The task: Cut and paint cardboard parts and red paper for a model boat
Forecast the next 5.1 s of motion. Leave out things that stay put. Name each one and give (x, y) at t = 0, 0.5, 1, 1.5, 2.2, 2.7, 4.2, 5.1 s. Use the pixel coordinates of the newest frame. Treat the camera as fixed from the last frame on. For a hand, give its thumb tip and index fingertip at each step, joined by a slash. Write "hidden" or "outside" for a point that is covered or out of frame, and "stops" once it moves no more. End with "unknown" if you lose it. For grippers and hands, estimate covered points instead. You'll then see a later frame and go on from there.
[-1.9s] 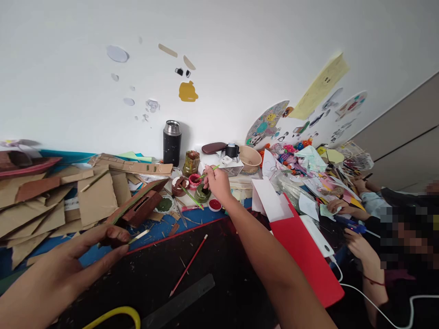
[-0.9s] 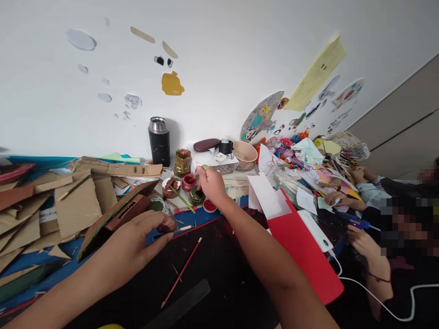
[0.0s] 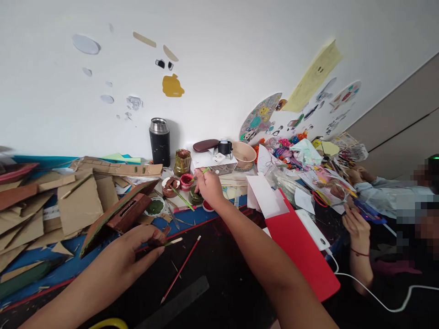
green-handled paintbrush: (200, 174) (193, 175) (202, 173) (211, 177) (215, 168) (221, 173) (231, 187) (160, 243)
red paint jar: (187, 181) (187, 181) (187, 181) (187, 181) (187, 181) (187, 181) (140, 220) (132, 259)
small wooden oar stick: (167, 244) (155, 245) (142, 246) (131, 248) (156, 248) (155, 276) stops
left hand: (164, 244)/(161, 247) (153, 247)/(151, 248) (138, 249)/(137, 249) (129, 255)/(131, 254) (152, 248)/(154, 251) (174, 185)/(171, 179) (143, 230)/(144, 197) (130, 267)/(131, 249)
right hand: (195, 168)/(194, 179) (187, 174)/(189, 182) (197, 166)/(197, 175) (228, 157)/(221, 173) (220, 159)/(214, 171) (225, 162)/(217, 173) (250, 169)/(236, 188) (165, 228)/(161, 248)

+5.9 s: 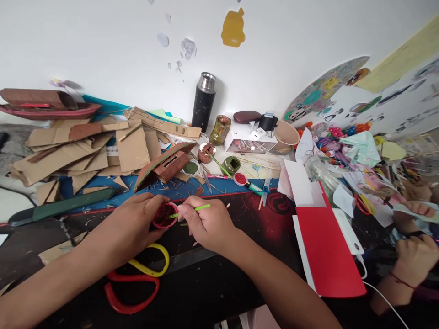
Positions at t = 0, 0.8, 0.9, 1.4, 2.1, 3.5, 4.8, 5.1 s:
red paint jar: (165, 216) (167, 217) (166, 217) (164, 219) (164, 221) (159, 225) (156, 219) (156, 220)
left hand: (164, 220)/(166, 212) (165, 223)/(164, 220) (164, 223)/(165, 218) (160, 223)/(167, 213) (154, 225)/(164, 216) (153, 231)/(159, 220) (149, 225)/(156, 210) (147, 227)/(156, 213)
right hand: (177, 206)/(179, 221) (181, 206)/(182, 223) (186, 204)/(188, 222) (188, 202)/(190, 221) (179, 208)/(180, 227) (183, 206)/(185, 224) (190, 208)/(190, 224) (181, 212)/(183, 229)

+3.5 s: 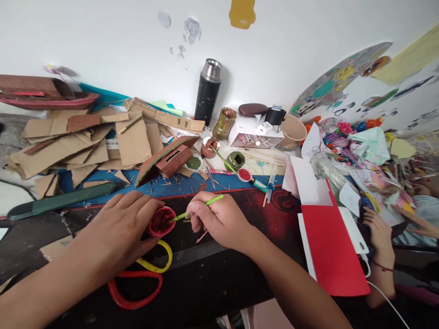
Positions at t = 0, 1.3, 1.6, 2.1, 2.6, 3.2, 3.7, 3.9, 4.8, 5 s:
green-handled paintbrush: (195, 208) (198, 209) (191, 214) (197, 211) (195, 204) (198, 207) (200, 207) (202, 206) (201, 206) (204, 203)
red paint jar: (161, 222) (158, 216) (159, 216) (158, 215) (156, 215) (153, 213) (157, 213) stops
left hand: (155, 227)/(161, 216) (151, 221)/(158, 206) (149, 223)/(158, 209) (152, 221)/(156, 208) (158, 220)/(152, 212) (156, 217)/(149, 208) (161, 220)/(155, 204) (159, 219)/(154, 203) (158, 217)/(150, 209) (159, 217)/(152, 206)
right hand: (187, 204)/(188, 222) (194, 206)/(194, 222) (185, 210)/(186, 227) (193, 203)/(189, 221) (210, 184)/(203, 205) (212, 195)/(205, 213) (219, 192)/(211, 210) (221, 191)/(214, 209) stops

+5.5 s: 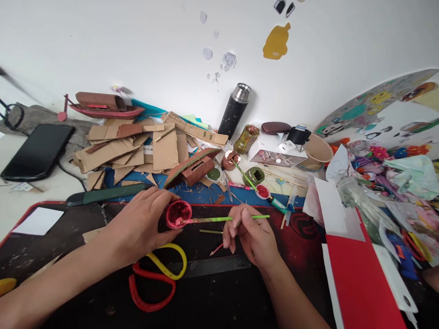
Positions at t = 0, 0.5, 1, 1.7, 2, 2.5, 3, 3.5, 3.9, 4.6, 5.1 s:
green-handled paintbrush: (223, 219) (224, 219) (220, 229) (223, 227) (224, 223) (228, 213) (229, 211) (229, 210) (230, 209) (229, 210) (230, 214)
left hand: (179, 223)/(175, 210) (180, 223)/(175, 210) (177, 224)/(177, 208) (176, 226)/(175, 210) (178, 224)/(175, 212) (178, 216)/(173, 206) (178, 218)/(168, 209) stops
right hand: (242, 208)/(234, 226) (241, 211)/(232, 231) (223, 226)/(214, 241) (230, 223)/(220, 233) (232, 217)/(225, 232) (242, 203)/(234, 218) (244, 198)/(237, 213) (245, 196)/(237, 211) (245, 196)/(238, 211) (242, 204)/(234, 217) (242, 209)/(234, 221)

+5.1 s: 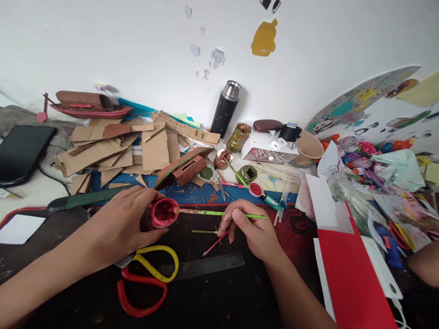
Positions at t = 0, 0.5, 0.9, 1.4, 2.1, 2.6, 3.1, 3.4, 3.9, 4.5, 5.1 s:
green-handled paintbrush: (220, 214) (229, 205) (223, 206) (225, 206) (235, 200) (249, 197) (259, 195) (266, 176) (245, 188) (248, 188) (253, 184)
red paint jar: (163, 214) (161, 215) (166, 216) (169, 215) (182, 213) stops
small wooden oar stick: (208, 231) (208, 231) (208, 231) (208, 231) (208, 231) (208, 231) (208, 227) (186, 170) (177, 170) (181, 180) (183, 177)
left hand: (166, 220)/(155, 212) (166, 222)/(157, 212) (168, 223)/(161, 212) (170, 222)/(164, 210) (178, 217)/(174, 187) (203, 230)/(201, 231) (204, 229)/(199, 230) (182, 180)/(171, 178) (175, 183)/(165, 183) (181, 187)/(172, 189) (181, 189)/(176, 191)
right hand: (232, 208)/(225, 220) (245, 193)/(237, 206) (243, 189)/(233, 204) (245, 188)/(235, 204) (259, 187)/(246, 200) (279, 187)/(260, 198) (294, 187)/(269, 196) (303, 168)/(272, 181) (278, 177)/(248, 192) (278, 179)/(248, 193) (277, 176)/(251, 190)

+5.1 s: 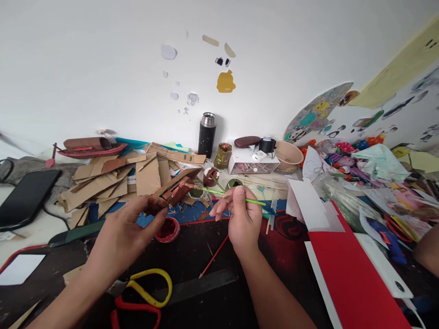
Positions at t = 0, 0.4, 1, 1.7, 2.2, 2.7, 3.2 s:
green-handled paintbrush: (224, 195) (225, 195) (217, 200) (216, 200) (223, 194) stops
small wooden oar stick: (169, 197) (169, 199) (168, 201) (168, 202) (166, 202) (159, 206) (165, 204)

